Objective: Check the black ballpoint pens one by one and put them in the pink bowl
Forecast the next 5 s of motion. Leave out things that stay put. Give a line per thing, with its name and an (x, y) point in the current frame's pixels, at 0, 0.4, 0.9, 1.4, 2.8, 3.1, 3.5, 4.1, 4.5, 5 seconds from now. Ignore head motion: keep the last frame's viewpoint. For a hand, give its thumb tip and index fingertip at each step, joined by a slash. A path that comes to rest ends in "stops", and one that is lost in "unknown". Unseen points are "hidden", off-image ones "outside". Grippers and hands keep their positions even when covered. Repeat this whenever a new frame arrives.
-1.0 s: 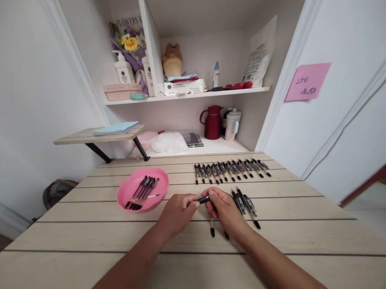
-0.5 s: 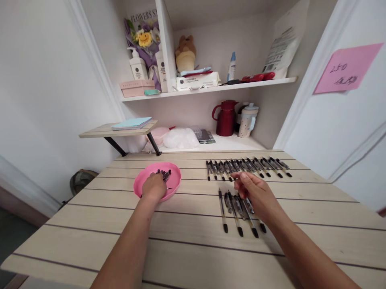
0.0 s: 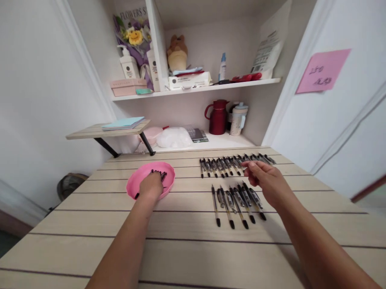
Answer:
black ballpoint pen: (255, 202) (255, 202) (268, 202) (248, 210) (260, 215) (260, 214) (253, 212) stops
left hand: (159, 185)/(160, 183) (173, 175)/(172, 176) (212, 197)/(214, 200) (236, 205)/(237, 211) (239, 228)/(246, 237) stops
right hand: (249, 164)/(243, 167) (265, 195)/(271, 204) (265, 213)/(269, 222) (246, 226)/(247, 229) (259, 196)/(254, 196) (258, 197)/(254, 198) (254, 197)/(254, 202) (256, 199)/(250, 198) (254, 202)/(251, 200) (255, 198)/(254, 202)

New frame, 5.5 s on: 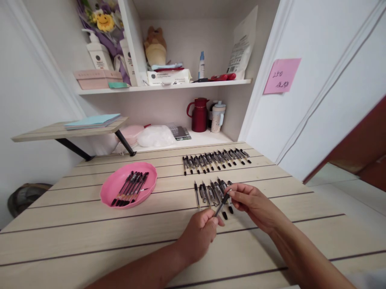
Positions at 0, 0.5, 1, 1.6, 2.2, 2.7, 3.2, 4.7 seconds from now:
black ballpoint pen: (220, 209) (218, 207) (217, 204) (207, 194) (204, 192) (203, 191) (137, 172) (140, 187)
clear and black pen cap: hidden hidden (231, 184) (220, 166) (210, 178) (210, 178) (142, 162) (144, 178)
clear and black pen cap: hidden hidden hidden hidden hidden hidden (224, 192) (233, 181)
left hand: (217, 220)/(223, 227) (216, 219)/(222, 226) (215, 216)/(220, 223) (208, 204)/(211, 209) (204, 199)/(209, 200) (202, 196)/(208, 196) (140, 178)/(140, 182) (183, 191)/(186, 194)
right hand: (229, 191)/(227, 193) (228, 191)/(226, 192) (234, 185)/(234, 180) (219, 165)/(219, 163) (208, 178)/(207, 176) (207, 179)/(206, 178) (223, 169)/(216, 169) (238, 184)/(237, 185)

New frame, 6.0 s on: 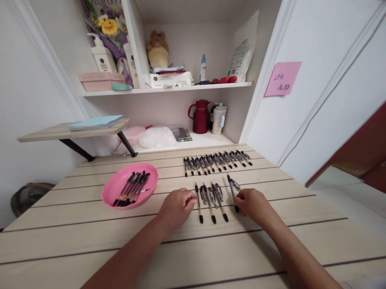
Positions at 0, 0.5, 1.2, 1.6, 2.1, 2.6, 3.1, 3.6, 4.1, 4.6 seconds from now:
black ballpoint pen: (233, 194) (190, 193) (200, 195) stops
left hand: (196, 201)/(199, 203) (196, 188)/(197, 194) (198, 198)/(202, 204) (197, 199)/(201, 205) (199, 199)/(201, 207) (202, 199)/(205, 207) (202, 200)/(206, 207) (202, 200)/(205, 207) (201, 200)/(204, 207) (199, 200)/(201, 208)
right hand: (239, 201)/(239, 209) (200, 199)/(203, 201) (214, 178)/(212, 174) (215, 180)/(212, 170) (213, 182)/(211, 171) (216, 179)/(209, 179) (213, 182)/(213, 184) (216, 180)/(211, 181) (213, 183)/(210, 183) (234, 182)/(234, 179)

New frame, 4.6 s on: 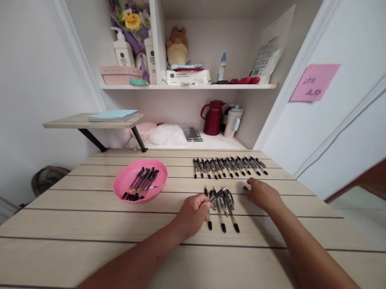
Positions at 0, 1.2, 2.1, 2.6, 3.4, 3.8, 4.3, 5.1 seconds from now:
black ballpoint pen: (214, 198) (213, 179) (154, 176) (150, 180) (153, 182) stops
black ballpoint pen: (231, 213) (231, 213) (231, 213) (231, 213) (230, 204) (229, 203) (230, 202) (224, 191)
clear and black pen cap: (247, 189) (221, 171) (162, 170) (156, 174) stops
left hand: (209, 204)/(211, 213) (212, 182)/(216, 187) (155, 181)/(155, 186) (152, 181)/(151, 180) (245, 239)/(239, 236) (236, 236)/(240, 233) (232, 226)/(236, 219) (221, 200)/(219, 199)
right hand: (246, 190)/(246, 186) (221, 168)/(219, 167) (236, 165)/(231, 170) (229, 172)/(230, 180) (232, 195)/(230, 194) (238, 191)/(237, 190) (248, 205)/(246, 208) (248, 166)/(248, 168)

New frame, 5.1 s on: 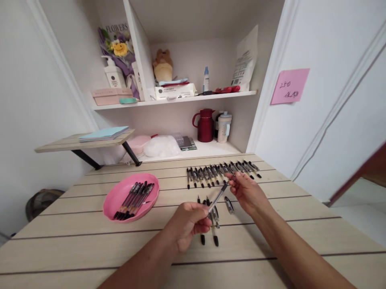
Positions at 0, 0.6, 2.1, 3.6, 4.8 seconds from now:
right hand: (235, 173)/(237, 175) (231, 177)/(232, 180) (222, 185)/(217, 188) (223, 187)/(218, 189) (227, 200)/(227, 195)

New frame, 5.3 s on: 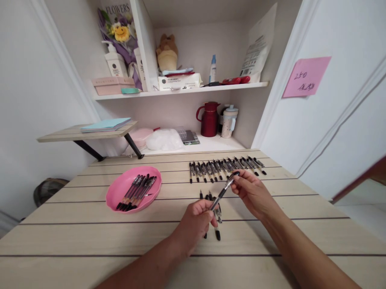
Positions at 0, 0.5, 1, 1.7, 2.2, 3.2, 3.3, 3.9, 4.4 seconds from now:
black ballpoint pen: (217, 201) (212, 200) (199, 190) (141, 183) (147, 191) stops
black ballpoint pen: (216, 223) (216, 223) (216, 223) (216, 223) (211, 206) (197, 183) (192, 181) (213, 198) (217, 201)
clear and black pen cap: (233, 177) (221, 188) (212, 183) (149, 178) (153, 182) stops
clear and black pen cap: (218, 210) (218, 210) (218, 210) (218, 210) (217, 205) hidden hidden (237, 202) (237, 202)
left hand: (215, 215)/(219, 208) (210, 210)/(215, 213) (191, 193)/(195, 194) (150, 184)/(148, 188) (221, 226)/(216, 219) (197, 189)/(193, 180) (191, 184)/(190, 178) (210, 211)/(213, 212) (212, 216)/(216, 216)
right hand: (234, 177)/(235, 174) (222, 188)/(219, 184) (229, 182)/(220, 176) (220, 188)/(221, 191) (218, 200)/(222, 204) (230, 202)/(231, 205) (223, 211)/(224, 213) (235, 178)/(232, 174) (233, 180)/(230, 177)

